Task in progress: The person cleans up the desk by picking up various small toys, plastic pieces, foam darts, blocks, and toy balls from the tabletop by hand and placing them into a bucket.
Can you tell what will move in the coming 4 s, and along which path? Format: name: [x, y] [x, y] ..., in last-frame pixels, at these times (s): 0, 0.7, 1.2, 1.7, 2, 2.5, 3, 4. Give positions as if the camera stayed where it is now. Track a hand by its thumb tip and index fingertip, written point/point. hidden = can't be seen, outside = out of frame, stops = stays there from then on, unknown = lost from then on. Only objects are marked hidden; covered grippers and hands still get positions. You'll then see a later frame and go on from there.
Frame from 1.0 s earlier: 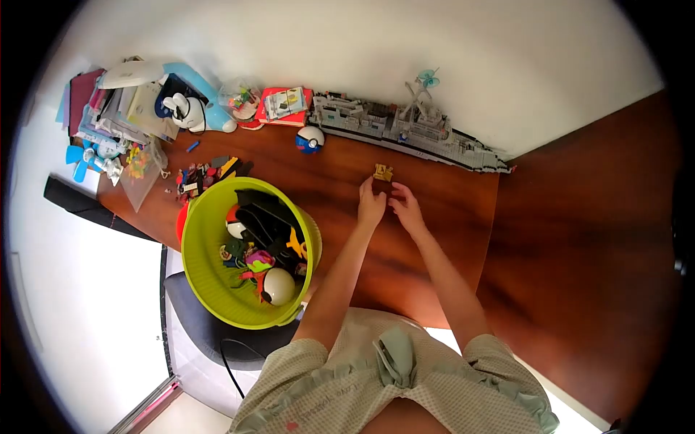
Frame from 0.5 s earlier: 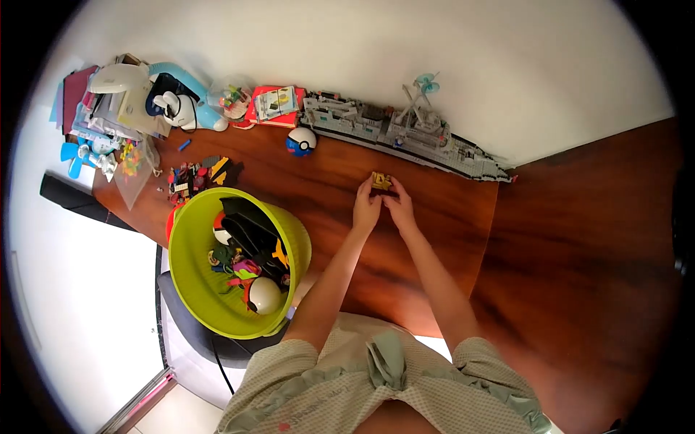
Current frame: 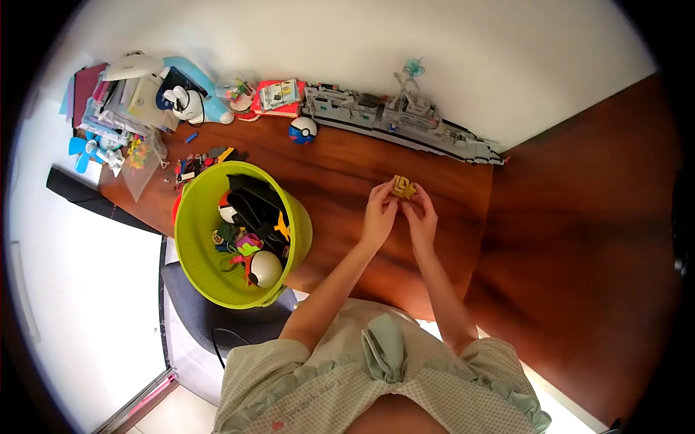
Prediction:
small yellow block toy: [403, 188] [378, 242] [328, 247] [280, 233] [270, 238] stops
left hand: [393, 201]/[395, 179] [357, 274]/[359, 247] [300, 289]/[299, 266] [248, 273]/[246, 253] [240, 264]/[239, 247] [277, 281]/[286, 269] [347, 257]/[351, 231] [316, 150]/[288, 134]
right hand: [404, 204]/[415, 184] [385, 259]/[391, 233] [333, 270]/[336, 245] [282, 257]/[279, 234] [274, 252]/[269, 228] [308, 250]/[298, 232] [357, 240]/[354, 223] [332, 134]/[328, 132]

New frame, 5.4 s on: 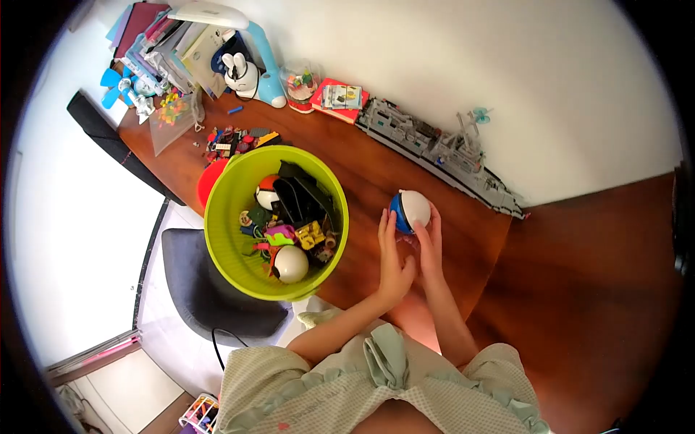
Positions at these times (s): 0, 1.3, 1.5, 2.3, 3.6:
small yellow block toy: [311, 234] hidden hidden [308, 237] [420, 308]
blue and white toy ball: [409, 212] [268, 263] [261, 262] [235, 242] [359, 304]
lime green plastic bucket: [276, 222] [276, 222] [276, 222] [277, 223] [398, 289]
left hand: [403, 254]/[390, 213] [254, 286]/[244, 261] [251, 280]/[243, 253] [219, 236]/[216, 240] [336, 289]/[327, 294]
right hand: [415, 221]/[425, 202] [286, 283]/[295, 241] [291, 277]/[292, 244] [324, 266]/[331, 277] [432, 337]/[428, 335]

